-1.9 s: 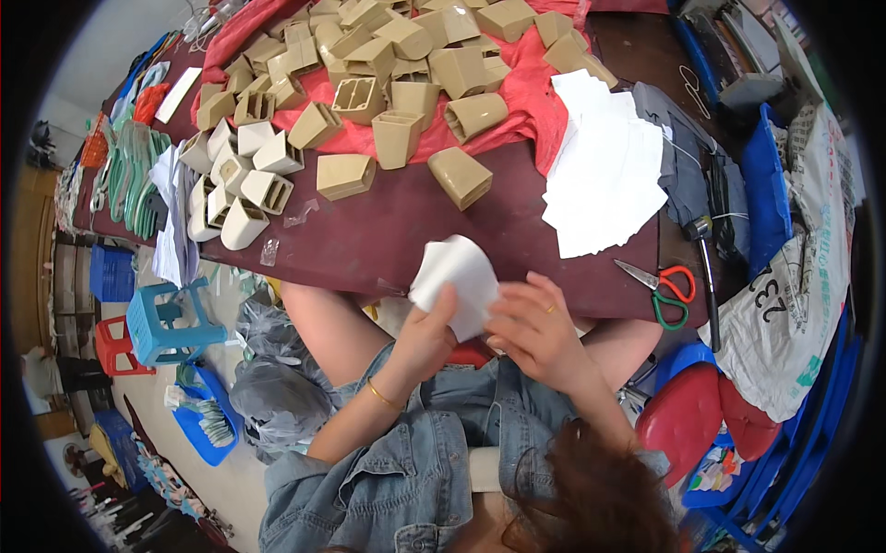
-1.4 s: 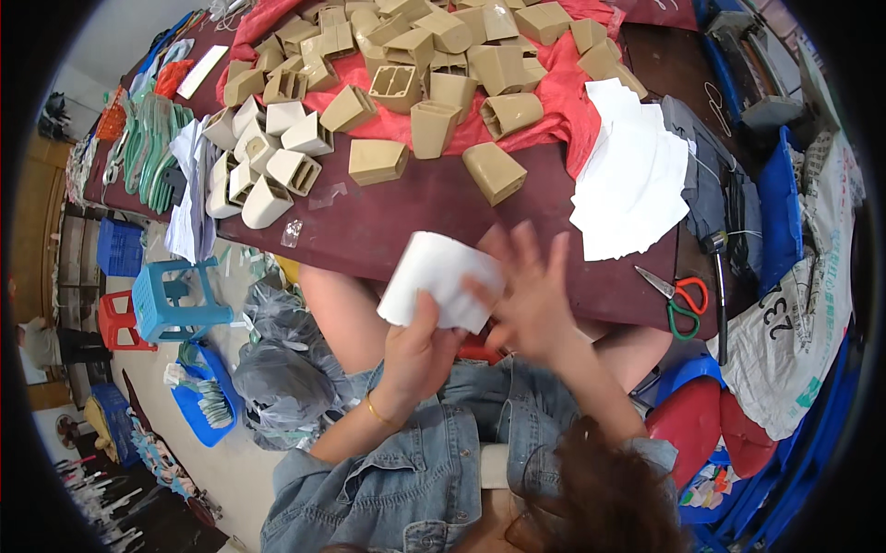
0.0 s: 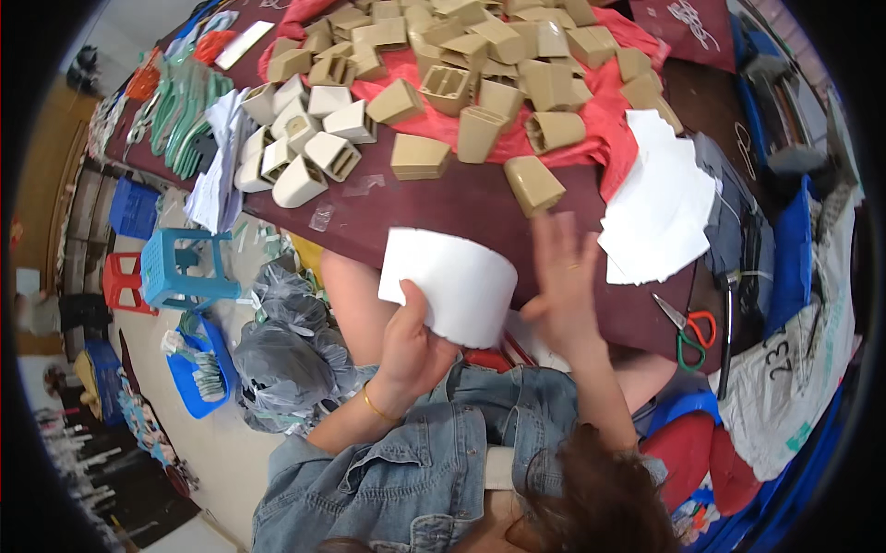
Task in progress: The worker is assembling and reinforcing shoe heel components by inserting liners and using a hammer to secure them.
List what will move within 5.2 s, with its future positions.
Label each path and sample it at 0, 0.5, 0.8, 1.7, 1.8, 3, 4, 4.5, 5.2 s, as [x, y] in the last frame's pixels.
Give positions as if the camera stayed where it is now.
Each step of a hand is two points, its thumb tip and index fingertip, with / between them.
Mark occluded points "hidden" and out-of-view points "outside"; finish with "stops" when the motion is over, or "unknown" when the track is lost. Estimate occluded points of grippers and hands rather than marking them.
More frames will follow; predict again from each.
white curved wrapping sheet: [451, 283] [437, 274] [457, 309] [499, 320] [482, 306] [466, 359] [507, 348] [510, 349] [528, 349]
left hand: [399, 279]/[451, 248] [418, 289]/[458, 265] [430, 314]/[481, 291] [478, 322]/[514, 317] [463, 303]/[496, 290] [430, 241]/[466, 276] [497, 325]/[483, 316] [502, 331]/[490, 329] [478, 314]/[475, 323]
right hand: [514, 314]/[530, 235] [512, 327]/[493, 219] [517, 281]/[512, 195] [519, 301]/[517, 219] [560, 281]/[507, 261] [459, 364]/[469, 362] [508, 306]/[532, 316] [509, 315]/[533, 315] [527, 319]/[536, 314]

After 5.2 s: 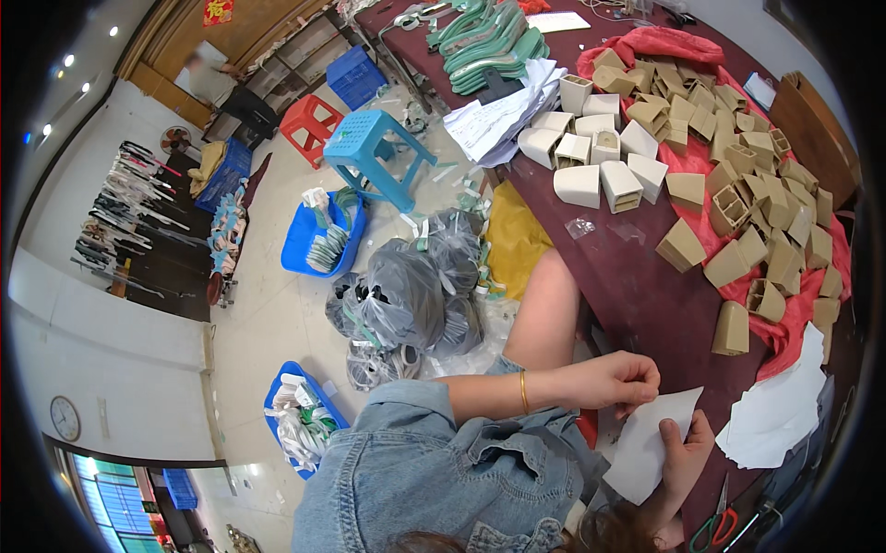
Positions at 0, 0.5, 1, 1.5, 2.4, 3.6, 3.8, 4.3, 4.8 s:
white curved wrapping sheet: [647, 442] [651, 446] [640, 450] [642, 445] [641, 449] [635, 454] [634, 453] [631, 451] [639, 448]
left hand: [656, 393]/[645, 397] [638, 352]/[615, 360] [661, 435]/[667, 423] [664, 422]/[658, 408] [655, 425]/[645, 424] [649, 445]/[657, 436] [649, 443]/[654, 431] [651, 438]/[651, 427] [653, 409]/[638, 403]
right hand: [665, 421]/[670, 421] [670, 419]/[675, 425] [660, 419]/[667, 434] [662, 416]/[668, 432] [658, 428]/[666, 432] [661, 430]/[663, 437] [661, 430]/[660, 436] [659, 431]/[659, 437] [666, 427]/[666, 434]

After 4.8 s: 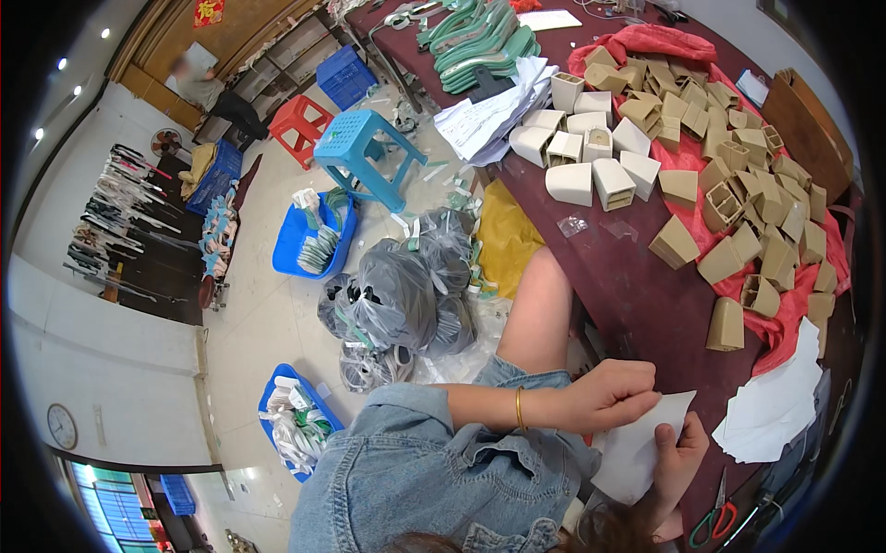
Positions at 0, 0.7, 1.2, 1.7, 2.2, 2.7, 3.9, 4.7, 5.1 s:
white curved wrapping sheet: [637, 447] [639, 442] [651, 437] [649, 440] [654, 440] [649, 433] [641, 433] [633, 438] [647, 433]
left hand: [650, 407]/[635, 401] [652, 427]/[645, 413] [654, 400]/[644, 404] [642, 349]/[613, 364] [626, 322]/[627, 357] [631, 374]/[660, 419] [646, 419]/[651, 405] [640, 421]/[636, 414] [645, 400]/[637, 402]
right hand: [663, 425]/[663, 431] [657, 418]/[665, 425] [666, 426]/[676, 427] [675, 419]/[676, 425] [681, 420]/[680, 425] [678, 420]/[675, 426] [658, 410]/[663, 419] [644, 419]/[657, 421] [657, 421]/[666, 423]

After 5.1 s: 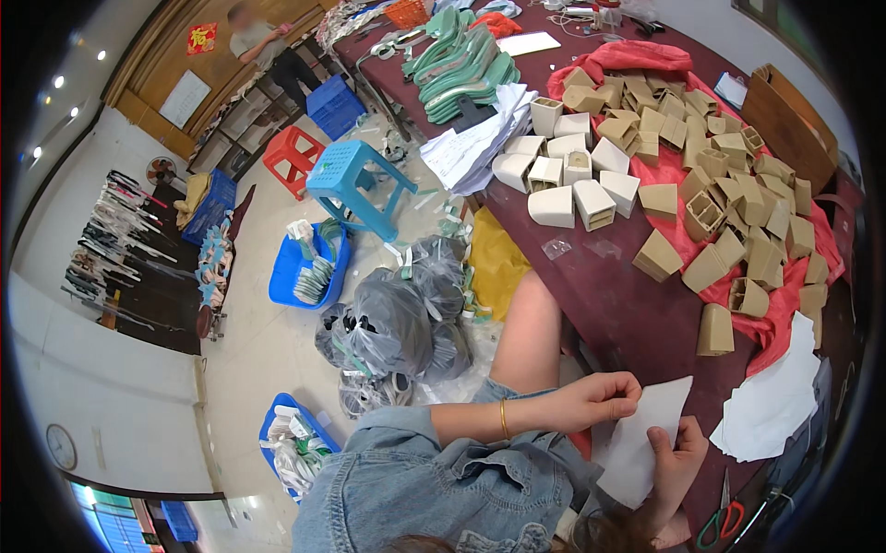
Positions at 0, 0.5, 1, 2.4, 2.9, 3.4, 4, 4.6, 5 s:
white curved wrapping sheet: [640, 441] [629, 450] [633, 445] [725, 420] [717, 392] [713, 410] [715, 410] [704, 401] [690, 408]
tan plastic heel block: [659, 200] [659, 200] [659, 200] [652, 158] [641, 355] [646, 368] [645, 370] [644, 376] [641, 358]
left hand: [635, 409]/[627, 413] [635, 432]/[627, 426] [627, 399]/[618, 408] [663, 193]/[654, 127] [616, 293]/[655, 316] [627, 319]/[659, 333] [649, 364]/[649, 339] [633, 326]/[664, 348] [656, 366]/[646, 339]
right hand: [650, 429]/[659, 431] [642, 424]/[653, 429] [643, 427]/[653, 430] [715, 430]/[728, 411] [710, 392]/[707, 381] [685, 389]/[702, 382] [696, 393]/[707, 388] [679, 386]/[698, 378] [663, 377]/[682, 366]

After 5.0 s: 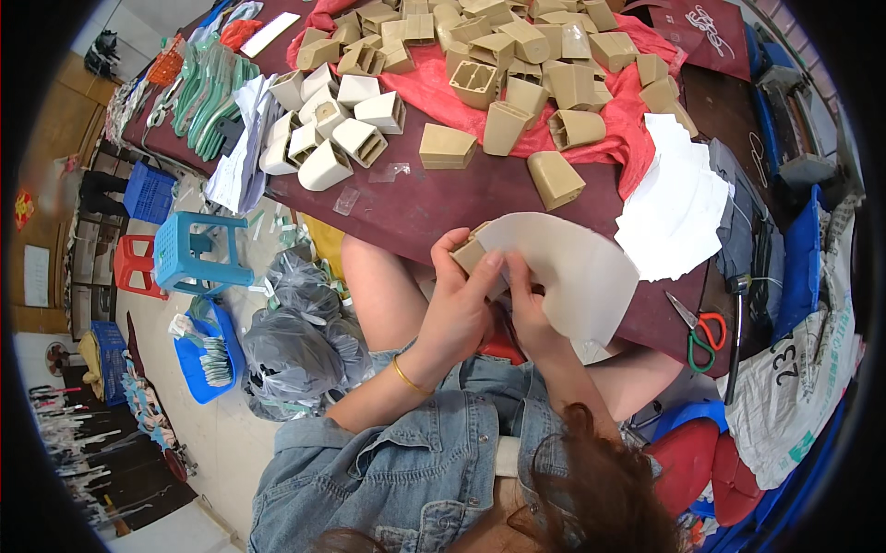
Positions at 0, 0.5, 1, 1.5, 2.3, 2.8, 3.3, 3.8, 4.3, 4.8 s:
white curved wrapping sheet: [568, 270] [506, 296] [408, 395] [453, 370] [385, 341] [373, 336] [365, 356] [358, 364] [355, 361] [363, 345]
tan plastic heel block: [473, 254] [438, 237] [414, 264] [412, 255] [421, 281] [418, 288] [419, 321] [416, 335] [414, 342] [417, 325]
left hand: [492, 253]/[473, 232] [453, 280]/[433, 212] [353, 243]/[403, 210] [392, 250]/[383, 179] [373, 247]/[434, 226] [373, 263]/[430, 231] [402, 272]/[453, 259] [381, 293]/[460, 274] [419, 292]/[450, 300] [393, 287]/[444, 269]
right hand: [513, 258]/[529, 235] [536, 374]/[541, 350] [461, 443]/[449, 441] [504, 444]/[514, 420] [456, 321]/[457, 229] [463, 319]/[456, 237] [459, 307]/[465, 243] [488, 305]/[493, 254] [485, 275]/[477, 239] [528, 243]/[500, 230]

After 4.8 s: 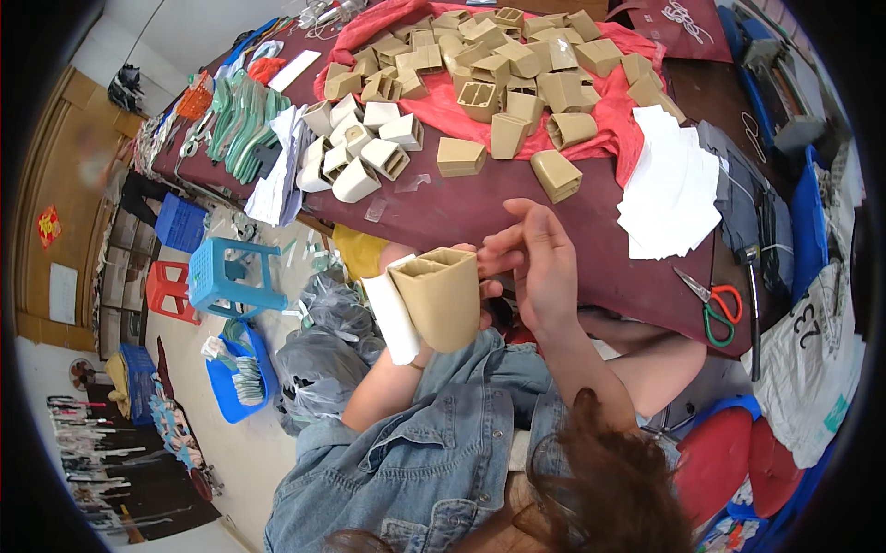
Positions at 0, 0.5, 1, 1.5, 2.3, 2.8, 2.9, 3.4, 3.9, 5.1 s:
white curved wrapping sheet: [390, 317] [459, 284] [503, 254] [364, 281] [375, 288] [356, 289] [355, 287] [325, 282] [338, 284] [369, 251]
tan plastic heel block: [439, 297] [431, 248] [440, 219] [378, 249] [398, 261] [397, 274] [399, 277] [355, 265] [364, 262] [399, 286]
left hand: [416, 264]/[460, 247] [434, 290]/[422, 218] [448, 253]/[434, 201] [359, 228]/[383, 211] [367, 224]/[404, 237] [342, 234]/[410, 250] [345, 238]/[413, 259] [312, 228]/[361, 238] [321, 231]/[369, 235] [355, 246]/[410, 281]
right hand: [526, 214]/[503, 208] [476, 315]/[475, 267] [551, 258]/[553, 249] [449, 322]/[446, 313] [434, 282]/[433, 263] [432, 282]/[438, 277] [436, 285]/[444, 282] [490, 333]/[491, 327] [481, 291]/[473, 285] [446, 314]/[450, 302]

